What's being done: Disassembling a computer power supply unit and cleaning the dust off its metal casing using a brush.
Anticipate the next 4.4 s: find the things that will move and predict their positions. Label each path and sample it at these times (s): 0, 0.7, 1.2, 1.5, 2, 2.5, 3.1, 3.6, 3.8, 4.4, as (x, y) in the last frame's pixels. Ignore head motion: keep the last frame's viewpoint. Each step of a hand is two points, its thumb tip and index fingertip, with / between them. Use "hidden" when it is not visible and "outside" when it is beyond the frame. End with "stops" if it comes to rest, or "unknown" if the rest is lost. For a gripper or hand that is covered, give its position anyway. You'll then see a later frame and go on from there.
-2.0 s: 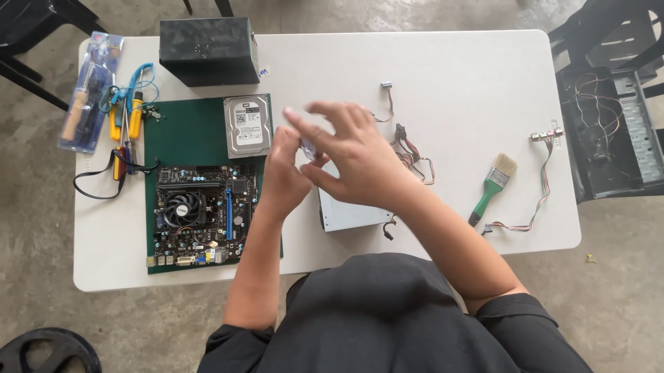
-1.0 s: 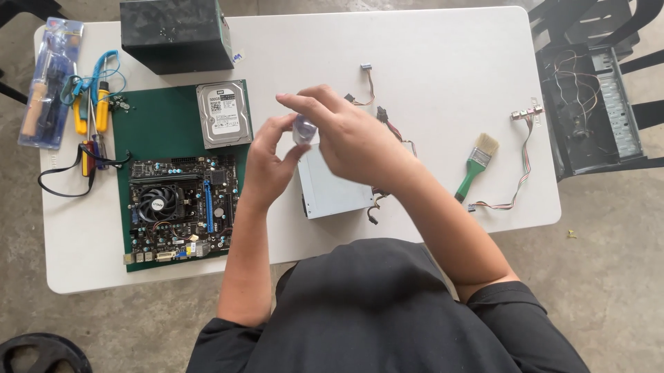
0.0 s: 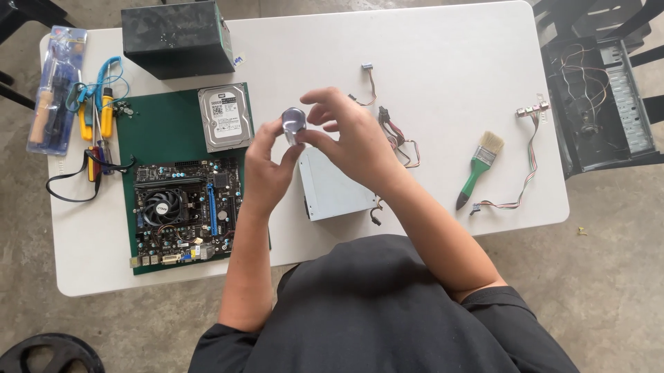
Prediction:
clear-handled screwdriver: (294, 123) (298, 129) (316, 123) (327, 114) (318, 131) (321, 128) (337, 126) (432, 159) (396, 169) (340, 202)
left hand: (302, 142)/(293, 117) (312, 143)/(288, 112) (300, 149)/(303, 123) (298, 159)/(303, 148) (305, 160)/(305, 153) (304, 161)/(307, 153) (302, 158)/(299, 153) (136, 129)/(135, 127) (124, 131)/(119, 119) (308, 212)/(312, 208)
right hand: (298, 137)/(303, 99) (298, 154)/(282, 100) (300, 141)/(311, 82) (326, 126)/(336, 86) (314, 143)/(305, 111) (340, 124)/(311, 99) (389, 120)/(360, 102) (521, 140)/(504, 128) (472, 142)/(455, 136) (397, 201)/(370, 196)

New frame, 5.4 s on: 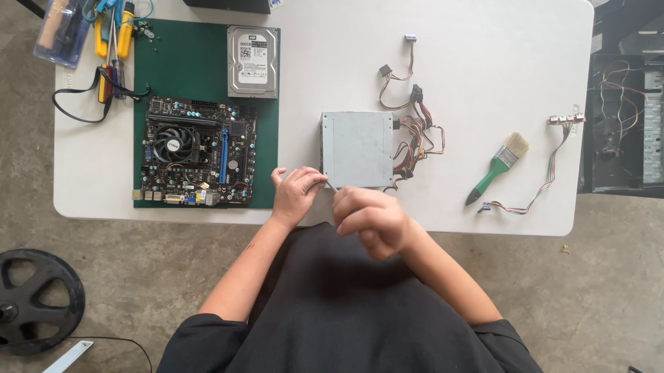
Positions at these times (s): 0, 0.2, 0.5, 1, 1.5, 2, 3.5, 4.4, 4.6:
clear-handled screwdriver: (335, 191) (330, 189) (340, 176) (347, 187) (335, 193) (344, 196) (335, 201) (344, 207) (338, 194)
left hand: (324, 183)/(325, 180) (325, 186)/(327, 176) (346, 190)/(348, 161) (360, 195)/(354, 175) (361, 217)/(357, 171) (357, 206)/(337, 185) (362, 226)/(348, 196) (379, 228)/(339, 194) (379, 191)/(349, 176)
right hand: (365, 236)/(337, 235) (360, 223)/(330, 226) (360, 200)/(342, 136) (449, 295)/(422, 307) (460, 306)/(438, 310) (453, 280)/(433, 293) (454, 278)/(445, 273) (420, 214)/(416, 196) (350, 248)/(356, 186)

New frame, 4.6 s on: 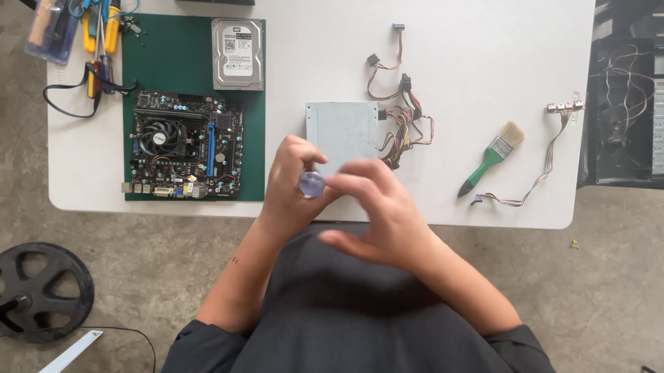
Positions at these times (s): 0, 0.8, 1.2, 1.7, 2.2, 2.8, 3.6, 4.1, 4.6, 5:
clear-handled screwdriver: (311, 184) (312, 164) (317, 173) (314, 170) (308, 169) (316, 176) (308, 182) (295, 174) (317, 177) (319, 172)
left hand: (353, 181)/(322, 165) (326, 181)/(322, 142) (351, 177)/(324, 154) (345, 172)/(325, 143) (328, 171)/(321, 146) (324, 187)/(320, 158) (335, 185)/(323, 166) (326, 177)/(309, 162) (338, 184)/(321, 155) (335, 181)/(309, 165)
right hand: (320, 239)/(325, 175) (316, 169)/(317, 148) (304, 190)/(318, 155) (300, 183)/(315, 152) (302, 180)/(309, 147) (427, 230)/(419, 237) (428, 251)/(421, 260) (424, 246)/(423, 261) (295, 214)/(311, 159) (305, 196)/(302, 159)

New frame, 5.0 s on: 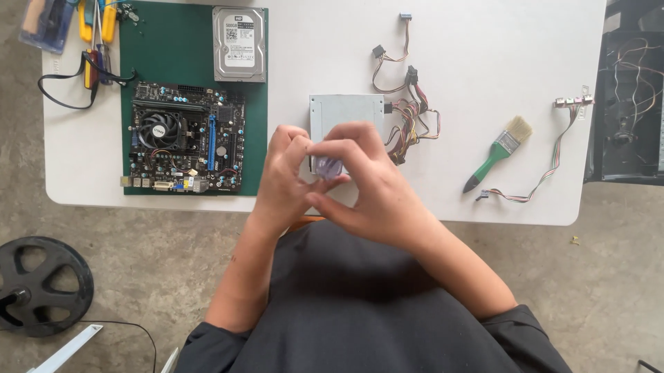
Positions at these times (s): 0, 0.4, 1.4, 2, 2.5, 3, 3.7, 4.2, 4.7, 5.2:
clear-handled screwdriver: (328, 166) (322, 165) (366, 165) (404, 140) (397, 150) (376, 138) (362, 131) (414, 131) (475, 132) (438, 136)
power supply unit with cables: (347, 114) (347, 114) (347, 114) (347, 114) (347, 114) (347, 114) (347, 114) (347, 114) (349, 134) (353, 137)
grey metal power supply cover: (348, 111) (348, 111) (348, 111) (348, 111) (348, 111) (348, 111) (348, 111) (348, 111) (350, 134) (354, 137)
left hand: (343, 175)/(316, 158) (336, 173)/(312, 156) (315, 170)/(317, 165) (186, 91)/(179, 90) (138, 28)/(138, 28) (148, 29)/(133, 17) (152, 13)/(134, 9) (260, 86)/(255, 72) (335, 146)/(303, 124) (338, 147)/(306, 125)
right hand: (314, 191)/(311, 152) (324, 185)/(294, 150) (336, 178)/(361, 161) (482, 141)/(481, 148) (464, 172)/(454, 176) (443, 169)/(435, 174) (430, 166)/(425, 173) (456, 172)/(434, 173) (472, 166)/(465, 168) (462, 167)/(469, 157)

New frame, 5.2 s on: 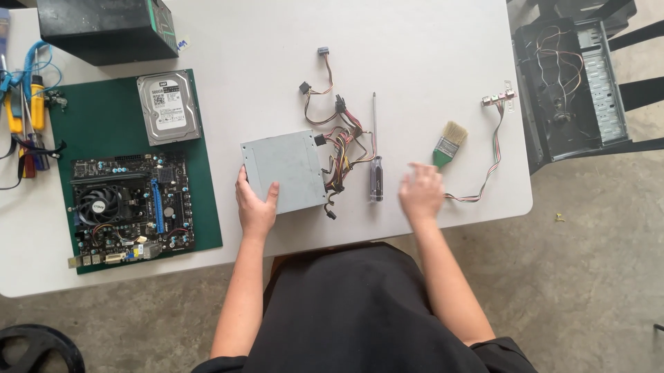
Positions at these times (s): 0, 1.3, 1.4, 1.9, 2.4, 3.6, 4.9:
power supply unit with cables: (284, 173) (278, 170) (276, 170) (278, 170) (278, 170) (293, 199) (288, 204)
grey metal power supply cover: (284, 173) (277, 170) (276, 170) (278, 170) (278, 170) (297, 198) (298, 200)
green-handled paintbrush: (444, 153) (322, 116) (293, 134) (300, 179) (286, 214) (376, 201) (391, 171)
left hand: (277, 183)/(243, 168) (282, 201)/(245, 172) (282, 201)/(247, 171) (240, 212)/(216, 178) (258, 167)/(244, 129) (270, 215)/(258, 190) (285, 192)/(262, 160)
right hand: (407, 176)/(411, 166) (312, 115)/(314, 115) (291, 143)/(287, 139) (301, 189)/(300, 181) (287, 226)/(283, 220) (388, 207)/(383, 201) (320, 179)/(329, 162)

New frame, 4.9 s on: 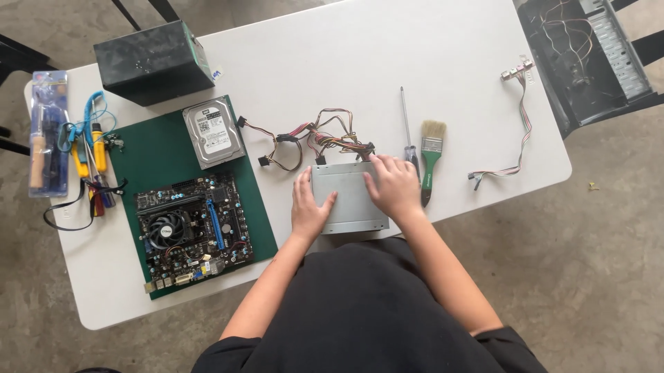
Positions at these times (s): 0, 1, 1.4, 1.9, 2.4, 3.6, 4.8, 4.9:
power supply unit with cables: (349, 197) (354, 200) (355, 204) (350, 198) (349, 190) (349, 190) (356, 155) (354, 134)
grey metal power supply cover: (349, 197) (351, 201) (351, 206) (344, 203) (347, 200) (374, 218) (493, 188) (472, 188)
left hand: (335, 192)/(308, 166) (371, 136)/(344, 134) (355, 129)/(344, 134) (340, 139)/(337, 147) (317, 179)/(307, 180) (323, 234)/(331, 188) (347, 192)/(353, 153) (344, 172)/(350, 132)
right hand: (366, 174)/(371, 157) (357, 162)/(361, 156) (351, 164)/(357, 161) (359, 163)/(362, 162) (379, 177)/(387, 172) (410, 237)/(424, 167) (551, 198)/(541, 188) (528, 194)/(519, 183)

